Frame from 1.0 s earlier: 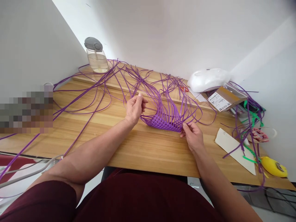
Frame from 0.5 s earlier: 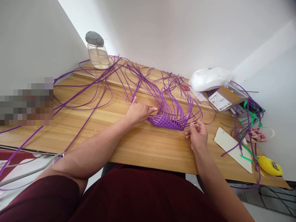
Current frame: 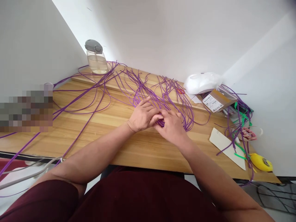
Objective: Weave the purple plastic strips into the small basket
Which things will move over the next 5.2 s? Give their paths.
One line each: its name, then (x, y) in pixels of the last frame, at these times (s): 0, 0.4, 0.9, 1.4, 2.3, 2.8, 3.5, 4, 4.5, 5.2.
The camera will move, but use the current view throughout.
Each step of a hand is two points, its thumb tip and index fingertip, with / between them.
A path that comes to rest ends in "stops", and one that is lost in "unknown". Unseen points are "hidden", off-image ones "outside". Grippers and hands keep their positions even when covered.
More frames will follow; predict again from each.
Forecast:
purple woven basket with loose strips: (161, 123) (169, 121) (167, 131) (168, 128) (169, 123) (168, 121) (168, 120) (168, 119) (165, 113) (163, 107)
left hand: (163, 117)/(160, 115) (166, 118)/(164, 102) (169, 122)/(161, 123) (166, 119)/(160, 121) (164, 116)/(162, 117) (163, 115)/(160, 118) (163, 110)/(159, 115) (164, 117)/(161, 116) (159, 106)/(153, 109) (154, 101)/(155, 105)
right hand: (153, 122)/(156, 113) (173, 99)/(174, 107) (170, 89)/(173, 91) (167, 55)/(167, 67) (170, 105)/(173, 114) (173, 122)/(181, 112) (167, 128)/(175, 117) (167, 127)/(175, 116) (179, 123)/(188, 115) (171, 108)/(168, 118)

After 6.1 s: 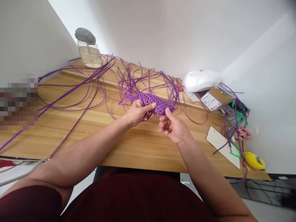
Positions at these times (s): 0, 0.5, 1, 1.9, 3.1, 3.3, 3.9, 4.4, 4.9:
purple woven basket with loose strips: (156, 104) (151, 103) (152, 104) (164, 106) (182, 111) (182, 108) (179, 109) (176, 109) (168, 109)
left hand: (159, 104)/(151, 110) (151, 101)/(150, 104) (153, 103)/(152, 106) (167, 101)/(164, 107) (195, 110)/(185, 109) (191, 112)/(180, 112) (181, 109)/(174, 109) (175, 110)/(171, 111) (160, 114)/(163, 110)
right hand: (165, 107)/(160, 120) (160, 102)/(160, 115) (162, 104)/(160, 117) (168, 118)/(174, 110) (176, 120)/(180, 117) (174, 121)/(180, 116) (176, 122)/(183, 115) (174, 122)/(182, 115) (178, 123)/(187, 114)

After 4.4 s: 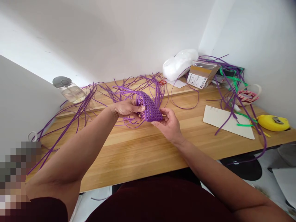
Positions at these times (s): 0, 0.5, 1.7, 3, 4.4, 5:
purple woven basket with loose strips: (149, 109) (142, 112) (142, 115) (141, 113) (136, 131) (133, 144)
left hand: (146, 110)/(146, 113) (137, 120)/(142, 114) (130, 113)/(131, 110) (129, 108)/(129, 110) (123, 134)/(125, 134) (121, 150)/(125, 150)
right hand: (152, 122)/(160, 111) (154, 122)/(161, 109) (155, 123)/(158, 111) (152, 126)/(154, 113) (143, 137)/(144, 122) (133, 152)/(134, 131)

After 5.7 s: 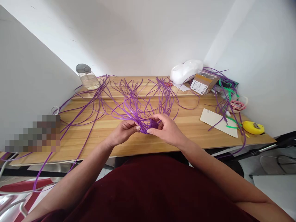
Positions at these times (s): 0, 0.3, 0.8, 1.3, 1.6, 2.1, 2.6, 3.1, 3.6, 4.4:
purple woven basket with loose strips: (148, 126) (149, 126) (151, 128) (151, 128) (152, 127) (154, 128) (155, 127) (155, 127) (152, 123) (153, 123)
left hand: (142, 128)/(143, 131) (143, 128)/(144, 131) (145, 128)/(146, 132) (145, 126)/(144, 130) (146, 125)/(144, 129) (148, 120)/(146, 125) (149, 120)/(147, 119) (148, 121)/(144, 119) (147, 119)/(142, 120) (148, 120)/(145, 119)
right hand: (148, 130)/(150, 119) (150, 129)/(152, 119) (149, 131)/(153, 122) (151, 127)/(156, 119) (152, 125)/(158, 119) (155, 120)/(160, 116) (157, 117)/(161, 114) (156, 121)/(159, 113) (157, 130)/(160, 119) (158, 132)/(160, 122)

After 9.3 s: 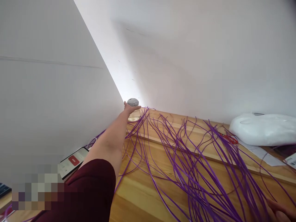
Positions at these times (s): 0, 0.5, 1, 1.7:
clear water bottle with gray lid: (134, 110) (130, 112) (133, 123) outside
left hand: (140, 107)/(127, 101) (137, 107)/(126, 104) (139, 116)/(131, 108) outside/(156, 199)

